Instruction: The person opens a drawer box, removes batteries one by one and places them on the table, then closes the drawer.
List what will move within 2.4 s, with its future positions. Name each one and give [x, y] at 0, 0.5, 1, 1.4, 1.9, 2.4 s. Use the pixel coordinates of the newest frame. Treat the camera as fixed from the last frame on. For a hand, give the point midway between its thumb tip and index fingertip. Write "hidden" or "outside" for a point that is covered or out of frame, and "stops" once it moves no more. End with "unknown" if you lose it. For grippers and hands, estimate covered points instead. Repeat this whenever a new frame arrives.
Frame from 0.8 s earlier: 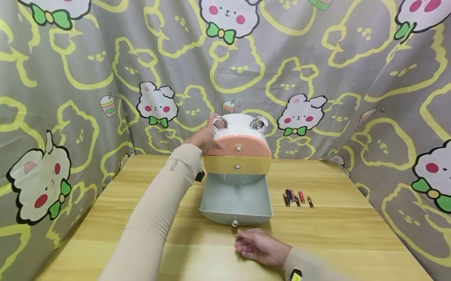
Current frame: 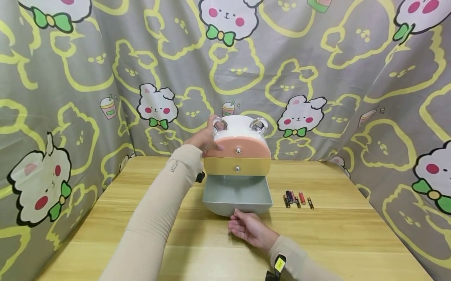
gray-blue drawer: [237, 199] [237, 190] [237, 186] [237, 184] stops
right hand: [232, 216] [232, 199] [232, 191] [232, 189] stops

